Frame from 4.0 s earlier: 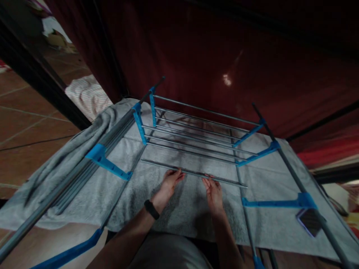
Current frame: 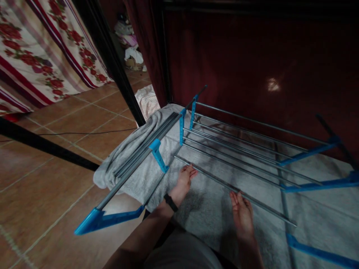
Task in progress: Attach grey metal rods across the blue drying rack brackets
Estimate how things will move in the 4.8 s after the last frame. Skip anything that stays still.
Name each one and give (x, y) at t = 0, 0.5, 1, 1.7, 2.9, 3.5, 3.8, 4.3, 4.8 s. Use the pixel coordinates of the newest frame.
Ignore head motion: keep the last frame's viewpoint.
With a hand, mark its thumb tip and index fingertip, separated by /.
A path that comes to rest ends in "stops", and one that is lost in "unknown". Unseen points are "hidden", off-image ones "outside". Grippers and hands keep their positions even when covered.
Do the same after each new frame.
left hand: (194, 164)/(191, 168) (183, 157)/(180, 162) (181, 156)/(180, 161) (193, 163)/(188, 166) (221, 181)/(214, 180) (220, 180)/(214, 181) (220, 179)/(213, 181) (220, 179)/(216, 183) (221, 194)/(228, 191)
right hand: (239, 194)/(239, 199) (240, 194)/(240, 199) (239, 194)/(238, 197) (239, 193)/(239, 199) (230, 187)/(231, 191) (245, 189)/(235, 190) (246, 192)/(234, 189) (237, 187)/(234, 189) (237, 188)/(233, 190)

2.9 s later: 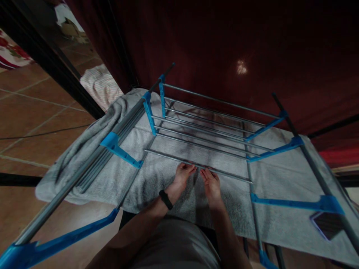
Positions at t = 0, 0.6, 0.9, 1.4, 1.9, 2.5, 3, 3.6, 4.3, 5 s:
left hand: (198, 165)/(191, 166) (196, 165)/(191, 167) (196, 164)/(190, 167) (196, 164)/(193, 168) (199, 177)/(205, 173) (196, 174)/(204, 170) (196, 174)/(206, 171) (197, 176)/(207, 174) (197, 177)/(207, 174) (191, 170)/(199, 167)
right hand: (206, 169)/(208, 172) (219, 168)/(211, 171) (221, 170)/(210, 170) (212, 168)/(210, 170) (212, 169)/(209, 171) (214, 169)/(210, 169) (221, 171)/(220, 172) (237, 178)/(236, 178) stops

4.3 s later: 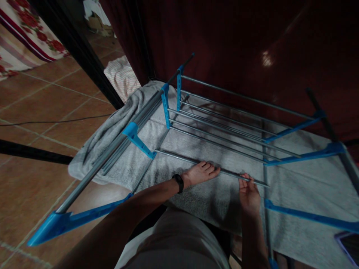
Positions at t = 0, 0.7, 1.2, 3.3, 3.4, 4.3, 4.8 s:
left hand: (208, 173)/(218, 172) (201, 166)/(210, 164) (200, 164)/(209, 163) (187, 153)/(185, 157) (189, 154)/(186, 158) (175, 145)/(172, 149) (181, 149)/(174, 150)

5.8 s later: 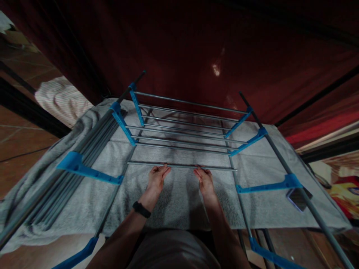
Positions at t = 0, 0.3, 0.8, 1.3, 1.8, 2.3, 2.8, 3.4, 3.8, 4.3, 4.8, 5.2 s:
left hand: (169, 164)/(161, 170) (170, 164)/(162, 169) (178, 165)/(173, 167) (183, 163)/(178, 168) (183, 164)/(178, 169) (181, 163)/(178, 168) (182, 163)/(178, 169) (183, 164)/(179, 168) (175, 161)/(177, 168) (152, 159)/(152, 163) (147, 159)/(144, 164) (169, 163)/(163, 169)
right hand: (198, 168)/(200, 170) (197, 168)/(201, 170) (197, 168)/(200, 171) (204, 166)/(202, 169) (217, 167)/(216, 169) (227, 168)/(226, 170) (219, 168)/(224, 173) (193, 168)/(197, 169) (195, 170)/(199, 170) (198, 170)/(201, 173) (197, 171)/(200, 171) (198, 168)/(201, 169)

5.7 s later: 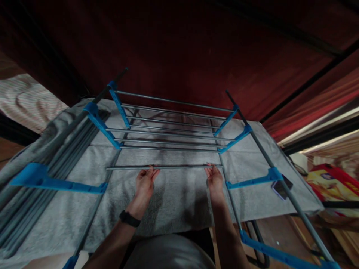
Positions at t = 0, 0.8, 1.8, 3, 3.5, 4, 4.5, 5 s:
left hand: (154, 166)/(148, 173) (155, 166)/(150, 172) (157, 163)/(150, 171) (155, 165)/(150, 173) (153, 165)/(150, 172) (133, 164)/(132, 168) (128, 166)/(126, 169) (125, 168)/(125, 166)
right hand: (212, 165)/(213, 166) (212, 164)/(213, 168) (206, 167)/(208, 171) (202, 166)/(204, 171) (200, 168)/(204, 172) (201, 168)/(204, 172) (201, 169)/(203, 172) (210, 166)/(210, 167)

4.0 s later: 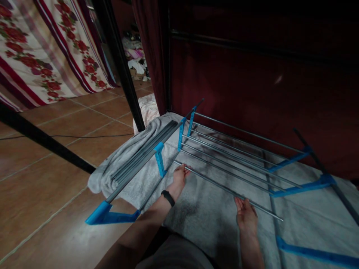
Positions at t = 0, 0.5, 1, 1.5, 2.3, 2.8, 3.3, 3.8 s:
left hand: (187, 164)/(185, 167) (182, 165)/(181, 166) (180, 165)/(181, 163) (180, 166)/(181, 163) (178, 164)/(180, 164) (179, 162)/(181, 162) (179, 163)/(181, 164) (182, 164)/(181, 164)
right hand: (245, 198)/(247, 205) (245, 199)/(245, 204) (257, 202)/(257, 203) (270, 205)/(269, 207) (268, 202)/(267, 208) (268, 201)/(267, 209) (268, 202)/(266, 209) (267, 206)/(267, 211)

